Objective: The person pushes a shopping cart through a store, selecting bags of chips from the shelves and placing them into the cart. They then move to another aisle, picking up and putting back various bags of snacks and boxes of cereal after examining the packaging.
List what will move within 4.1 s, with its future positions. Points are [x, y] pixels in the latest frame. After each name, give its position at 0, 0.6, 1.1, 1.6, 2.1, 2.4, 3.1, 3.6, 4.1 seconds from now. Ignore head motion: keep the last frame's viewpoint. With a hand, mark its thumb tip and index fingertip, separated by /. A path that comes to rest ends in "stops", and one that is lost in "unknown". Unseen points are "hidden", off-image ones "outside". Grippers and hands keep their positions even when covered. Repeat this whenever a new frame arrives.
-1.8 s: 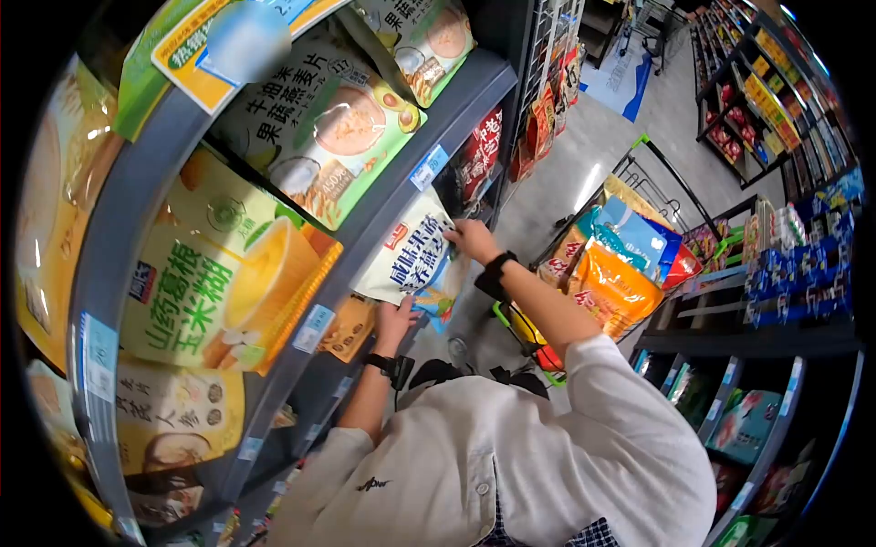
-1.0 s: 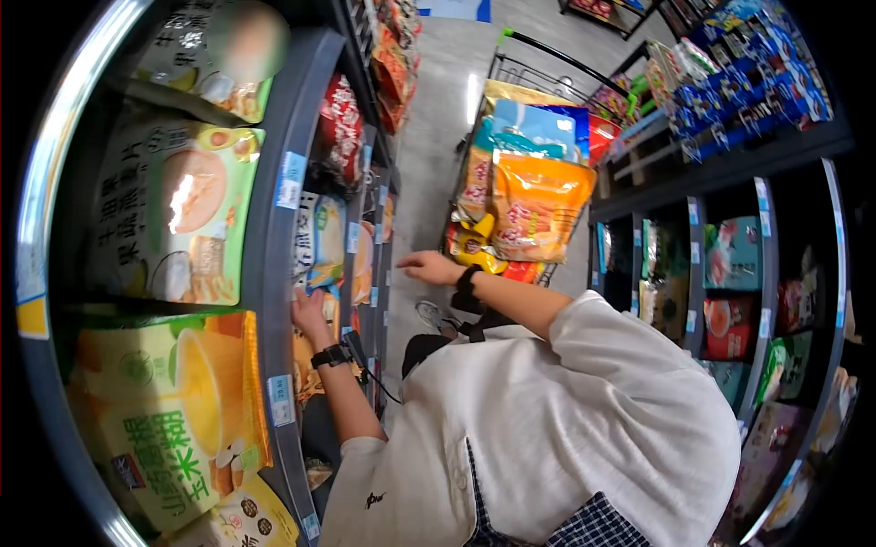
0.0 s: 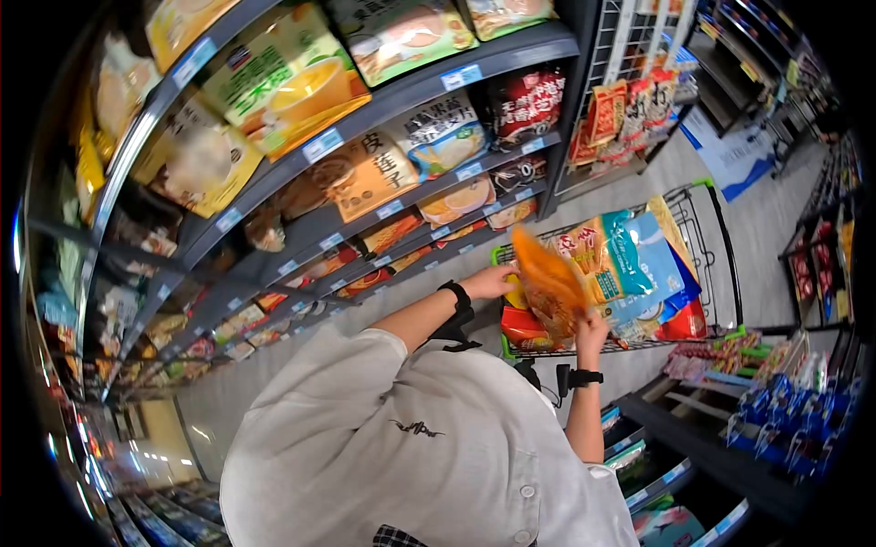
orange cereal bag: [550, 284] [426, 277] [288, 264] [271, 225] [294, 221] [291, 220] [301, 222] stops
teal and yellow cereal bag: [600, 258] [600, 258] [600, 258] [600, 258] [600, 258] [600, 258] [600, 266] [595, 264] [467, 217]
left hand: [513, 282]/[515, 270] [426, 287]/[438, 270] [300, 269]/[310, 262] [270, 235]/[274, 233] [278, 222]/[286, 225] [271, 240]/[273, 243] [485, 263]/[484, 264] [583, 253]/[585, 239] [432, 258]/[435, 234]
right hand: [581, 308]/[580, 307] [512, 241]/[504, 234] [340, 279]/[348, 273] [293, 207]/[312, 197] [390, 291]/[393, 291] [463, 341]/[463, 338] [590, 307]/[597, 306] [587, 280]/[588, 287] [456, 275]/[465, 278]

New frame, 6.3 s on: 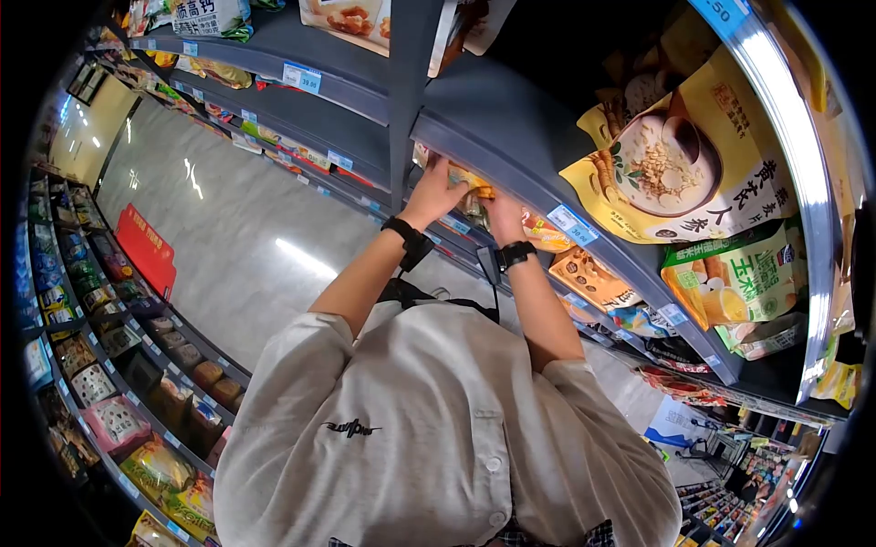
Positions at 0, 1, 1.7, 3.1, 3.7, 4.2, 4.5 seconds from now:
teal and yellow cereal bag: [463, 183] [458, 192] [469, 180] [466, 165] stops
light blue oatmeal bag: [595, 459] [595, 459] [595, 459] [595, 459] [595, 459] [436, 446] [423, 435]
shopping cart with green trim: [567, 441] [567, 441] [567, 441] [538, 434] [463, 413] [418, 401] [406, 371]
left hand: [462, 180]/[447, 138] [466, 167]/[461, 167] [467, 163]/[471, 165] [291, 311]/[299, 307] [369, 344]/[369, 338] [452, 399]/[469, 388] [435, 401]/[440, 391]
right hand: [481, 184]/[489, 168] [482, 167]/[476, 165] [489, 352]/[490, 347] [436, 411]/[448, 410] [446, 509]/[441, 507] [420, 487]/[409, 494] [386, 463]/[387, 460]

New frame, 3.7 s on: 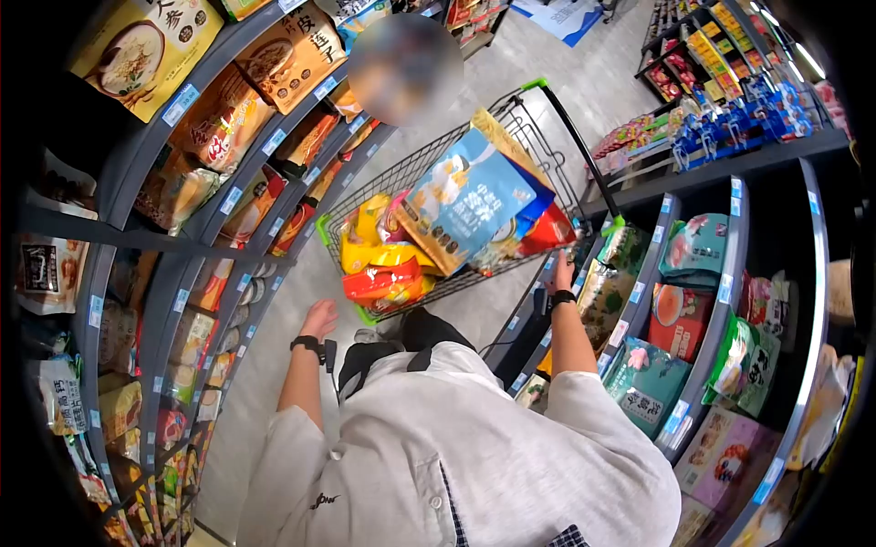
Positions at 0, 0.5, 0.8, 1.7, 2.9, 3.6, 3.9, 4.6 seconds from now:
light blue oatmeal bag: [464, 200] [429, 249] [427, 258] [143, 348] [145, 275] [139, 278] stops
dark blue and white oatmeal bag: [531, 200] [531, 200] [531, 200] [531, 200] [346, 287] [371, 261] [322, 293] [169, 417]
shopping cart with green trim: [458, 212] [437, 257] [390, 265] stops
left hand: [329, 296]/[332, 296] [394, 215]/[388, 196] [396, 234]/[388, 228] [131, 373]/[128, 370] [145, 297]/[151, 299] [325, 333]/[323, 324] [323, 312]/[299, 280] [172, 412]/[178, 398]
right hand: [560, 245]/[563, 252] [526, 270]/[539, 286] [467, 302]/[472, 301] [140, 315]/[136, 306] [354, 323]/[356, 317] [400, 271]/[411, 274] [363, 301]/[366, 301] [206, 414]/[205, 397]

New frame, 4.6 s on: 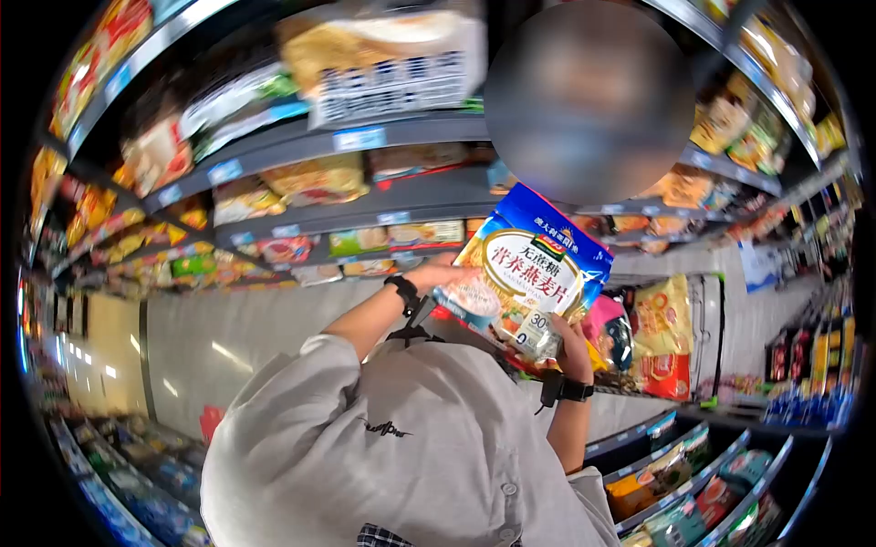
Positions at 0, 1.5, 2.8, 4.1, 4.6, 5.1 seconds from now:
dark blue and white oatmeal bag: [523, 278] [379, 351] [395, 371] [377, 384] [327, 377] [257, 354]
left hand: [478, 269]/[483, 266] [292, 436]/[300, 420] [316, 450]/[319, 433] [347, 467]/[345, 452] [272, 463]/[272, 449] [187, 444]/[187, 431]
right hand: [556, 316]/[555, 302] [380, 457]/[372, 440] [387, 489]/[393, 469] [440, 492]/[434, 465] [362, 480]/[358, 455] [242, 466]/[243, 445]

